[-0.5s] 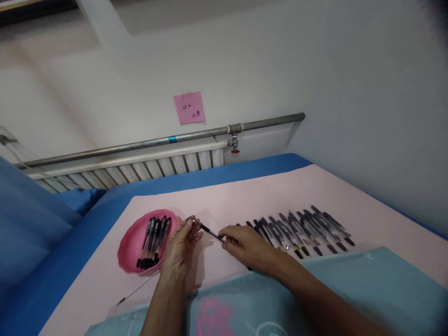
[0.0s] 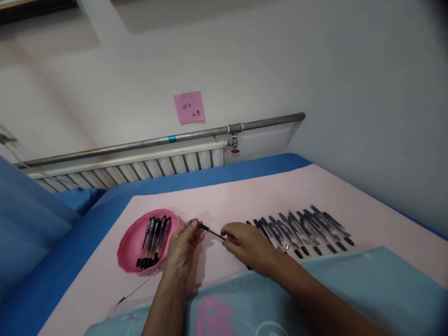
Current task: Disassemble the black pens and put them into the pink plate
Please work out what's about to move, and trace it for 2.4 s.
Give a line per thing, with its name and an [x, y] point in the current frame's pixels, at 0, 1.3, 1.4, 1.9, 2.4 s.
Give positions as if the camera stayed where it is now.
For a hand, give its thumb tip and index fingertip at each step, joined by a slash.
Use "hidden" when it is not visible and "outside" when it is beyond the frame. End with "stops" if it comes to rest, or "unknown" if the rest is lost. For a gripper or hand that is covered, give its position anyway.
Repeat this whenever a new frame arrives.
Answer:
left hand: [198, 222]/[196, 221] [190, 220]/[188, 221] [189, 220]/[186, 221] [189, 220]/[187, 220] [195, 222]/[193, 223]
right hand: [228, 240]/[221, 238] [222, 233]/[220, 234] [221, 237]/[219, 231] [223, 231]/[223, 235] [221, 238]/[222, 236]

